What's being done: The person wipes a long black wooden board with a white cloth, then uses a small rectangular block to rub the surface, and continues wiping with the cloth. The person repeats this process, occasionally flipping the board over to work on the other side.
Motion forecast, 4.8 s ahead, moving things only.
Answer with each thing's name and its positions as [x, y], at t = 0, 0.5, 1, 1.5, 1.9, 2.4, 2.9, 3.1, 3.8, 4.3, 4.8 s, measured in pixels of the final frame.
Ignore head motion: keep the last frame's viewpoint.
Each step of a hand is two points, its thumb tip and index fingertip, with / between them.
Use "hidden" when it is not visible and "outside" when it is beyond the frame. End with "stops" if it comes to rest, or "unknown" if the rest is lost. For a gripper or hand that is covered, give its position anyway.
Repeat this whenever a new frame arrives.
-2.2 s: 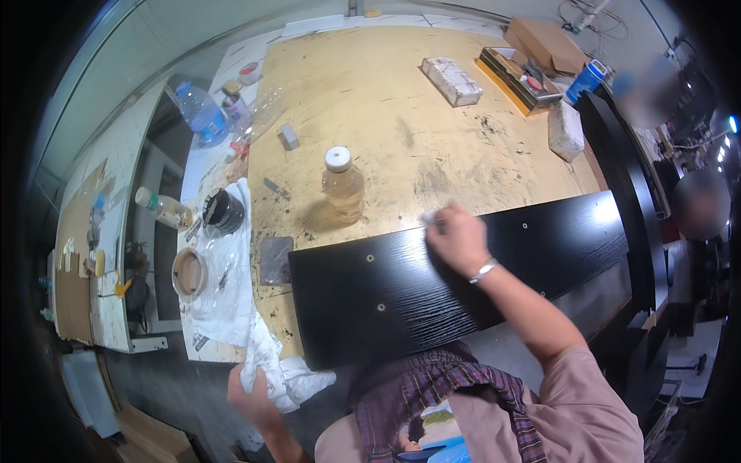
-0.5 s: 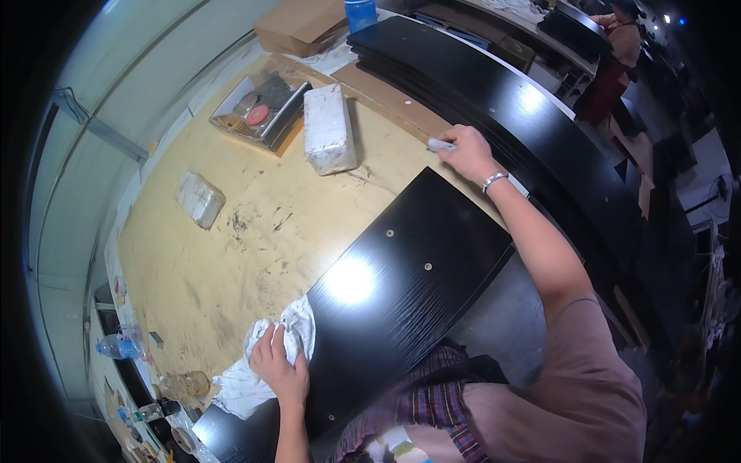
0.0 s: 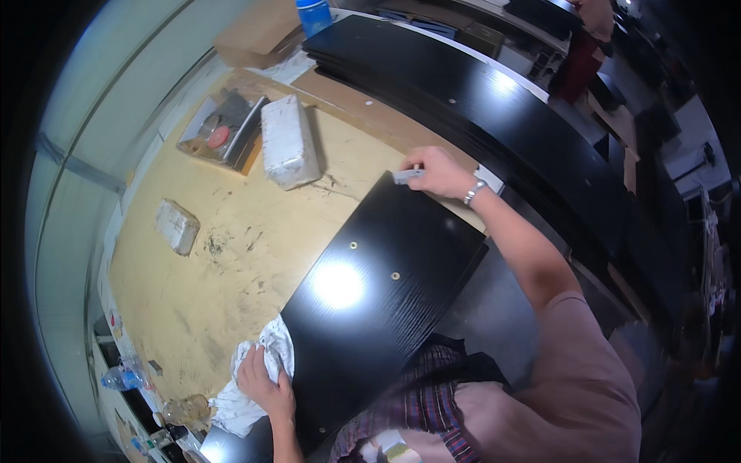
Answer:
stained white cloth: [252, 380] [270, 359] [269, 354] [268, 356] [277, 336] [270, 334] [269, 341] [267, 352] [271, 353] [228, 406] [215, 428]
small grey rectangular block: [408, 175] [401, 176] [420, 188] [525, 250] [450, 306] [481, 256] [466, 284] [422, 344] [421, 356] [428, 348] outside
left hand: [279, 369]/[261, 349] [294, 344]/[279, 323] [290, 340]/[274, 320] [286, 339]/[272, 321] [279, 337]/[268, 317] [273, 333]/[260, 314] [276, 335]/[264, 316] [281, 334]/[270, 318] [291, 339]/[277, 317] [237, 400]/[224, 384] [227, 415]/[214, 404]
right hand: [412, 184]/[408, 176] [405, 184]/[399, 173] [429, 199]/[424, 187] [520, 257]/[520, 244] [456, 307]/[456, 297] [481, 265]/[484, 256] [460, 300]/[463, 289] [427, 352]/[426, 341] [429, 356]/[424, 346] [424, 349]/[426, 341] outside

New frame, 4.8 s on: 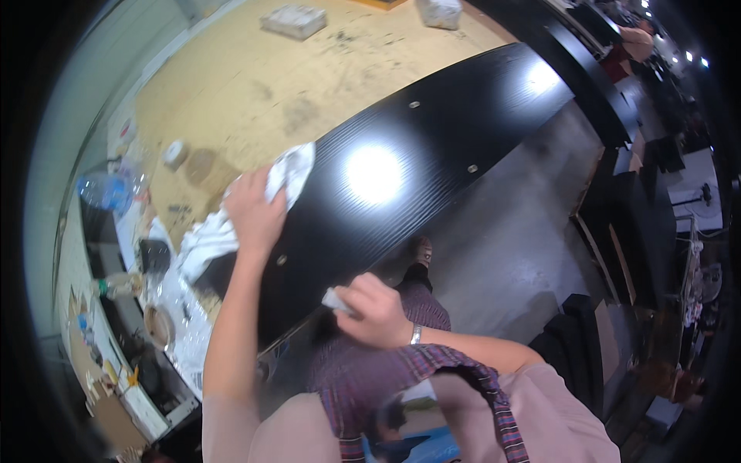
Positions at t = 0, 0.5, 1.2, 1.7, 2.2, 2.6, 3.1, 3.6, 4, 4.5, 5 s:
long black wooden board: [382, 185] [382, 185] [382, 185] [382, 185] [382, 185] [382, 185] [382, 185] [382, 185] [400, 180] [406, 193] [389, 190]
stained white cloth: [243, 214] [236, 219] [238, 218] [263, 222] [253, 237] [272, 271] [535, 117] [542, 72] [430, 92] [448, 74] [515, 74]
small grey rectangular block: [337, 301] [265, 358] [280, 340] [463, 181] [197, 304] [200, 313] hidden hidden hidden hidden hidden
left hand: [280, 189]/[271, 167] [290, 184]/[280, 163] [293, 184]/[282, 162] [338, 223]/[323, 192] [207, 312]/[194, 305] [198, 326]/[184, 319] [199, 291]/[189, 276] [465, 139]/[453, 88] [421, 110]/[407, 90] [440, 83]/[434, 74] [510, 110]/[506, 87]
right hand: [341, 309]/[339, 291] [283, 367]/[273, 356] [299, 343]/[284, 333] [449, 201]/[453, 183] [303, 253]/[280, 213] [315, 323]/[284, 303] [536, 157]/[532, 136] [540, 109]/[531, 91] [484, 173]/[466, 140] [486, 176]/[469, 152] [492, 171]/[476, 155]

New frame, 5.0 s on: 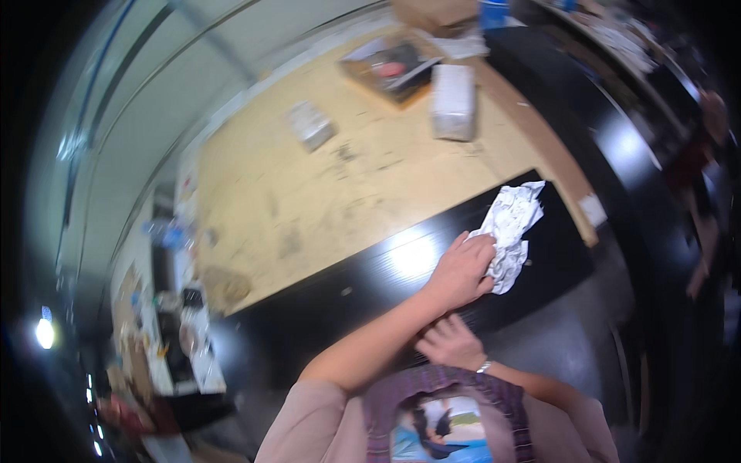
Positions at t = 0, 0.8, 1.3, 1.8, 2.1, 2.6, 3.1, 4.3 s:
long black wooden board: [399, 292] [368, 309] [363, 295] [370, 292] [370, 296] [364, 306] [360, 311] [340, 311]
stained white cloth: [507, 229] [196, 379] [201, 390] [338, 307] [224, 390] [226, 334] [227, 322] [302, 237]
left hand: [483, 279]/[485, 250] [186, 391]/[174, 384] [191, 404]/[183, 396] [344, 347]/[330, 327] [225, 367]/[217, 368] [252, 343]/[232, 327] [257, 339]/[244, 328] [209, 350]/[206, 346]
right hand: [426, 347]/[412, 330] [439, 327]/[424, 319] [417, 226]/[430, 221] [401, 232]/[421, 227] [398, 242]/[419, 237] [396, 244]/[419, 238] [397, 245]/[418, 239] [413, 226]/[429, 223]

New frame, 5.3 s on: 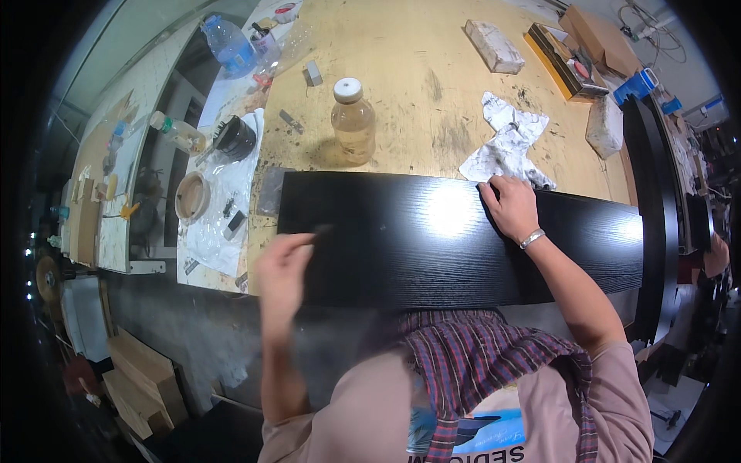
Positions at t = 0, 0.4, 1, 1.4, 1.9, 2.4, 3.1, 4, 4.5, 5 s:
thin metal scraper blade: [321, 231] [365, 228] [364, 232] [369, 227] [369, 229] [368, 229] [383, 244] [364, 191] [354, 247] [345, 303]
left hand: [299, 252]/[299, 239] [344, 234]/[350, 226] [345, 240]/[355, 230] [351, 230]/[360, 219] [352, 231]/[362, 224] [350, 232]/[358, 224] [364, 244]/[375, 239] [354, 197]/[354, 191] [359, 226]/[361, 230] [333, 308]/[332, 312]

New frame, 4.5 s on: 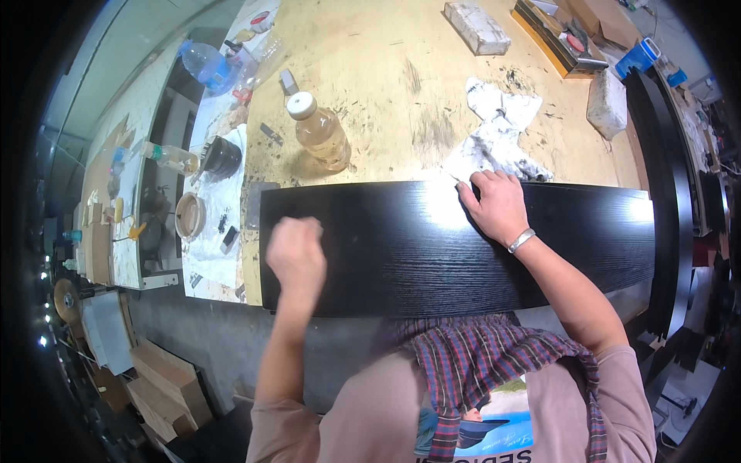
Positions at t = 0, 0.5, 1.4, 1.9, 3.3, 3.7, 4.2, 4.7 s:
long black wooden board: [446, 249] [446, 249] [446, 249] [446, 249] [446, 249] [528, 245] [567, 237] [577, 239]
thin metal scraper blade: [337, 255] [332, 309] [286, 297] [279, 301] [489, 268] [595, 257] [623, 234] [644, 215]
left hand: [338, 236]/[341, 239] [321, 314]/[320, 317] [274, 302]/[272, 297] [269, 307]/[267, 301] [475, 256]/[475, 257] [579, 252]/[581, 253] [613, 221]/[614, 224] [640, 223]/[639, 223]
right hand: [461, 185]/[477, 194] [465, 185]/[479, 192] [467, 182]/[481, 188] [467, 181]/[481, 187] [524, 183]/[529, 174] [645, 239]/[644, 243] [642, 234]/[632, 248] [651, 248]/[636, 248]

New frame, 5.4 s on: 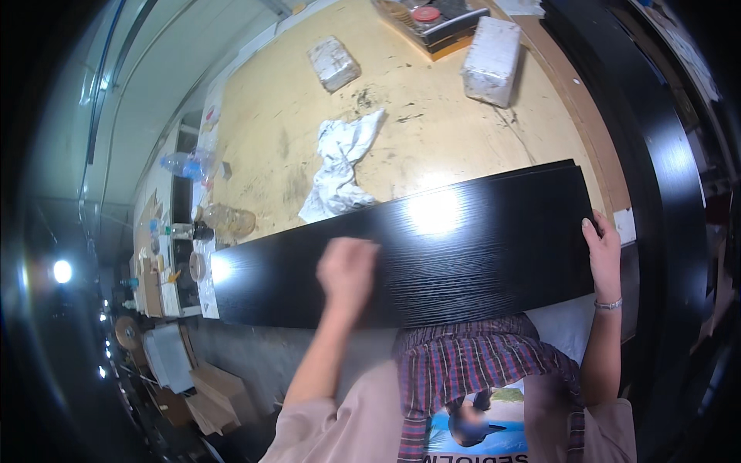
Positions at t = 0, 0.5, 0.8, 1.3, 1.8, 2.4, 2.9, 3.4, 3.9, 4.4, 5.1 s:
long black wooden board: [423, 257] [409, 266] [411, 262] [407, 265] [408, 263] [407, 262] [412, 261] [428, 256] [447, 253] [445, 249] [415, 255]
thin metal scraper blade: [377, 247] [295, 247] [315, 270] [354, 310] hidden hidden [375, 323] hidden hidden hidden [443, 183]
left hand: [368, 251]/[364, 254] [302, 245]/[302, 248] [324, 241]/[321, 244] [334, 303]/[332, 308] [307, 261]/[307, 264] [387, 277]/[390, 282] [373, 324]/[371, 331] [372, 278]/[374, 281] [526, 292]/[531, 296] [560, 228]/[558, 226] [439, 191]/[431, 192]
right hand: [586, 220]/[586, 210] [574, 209]/[590, 199] [575, 208]/[594, 199] [576, 207]/[593, 199] [577, 206]/[596, 198] [574, 205]/[594, 198] [575, 206]/[595, 196] [569, 209]/[581, 195] [590, 249]/[590, 237] [592, 246]/[586, 242] [599, 243]/[592, 237]

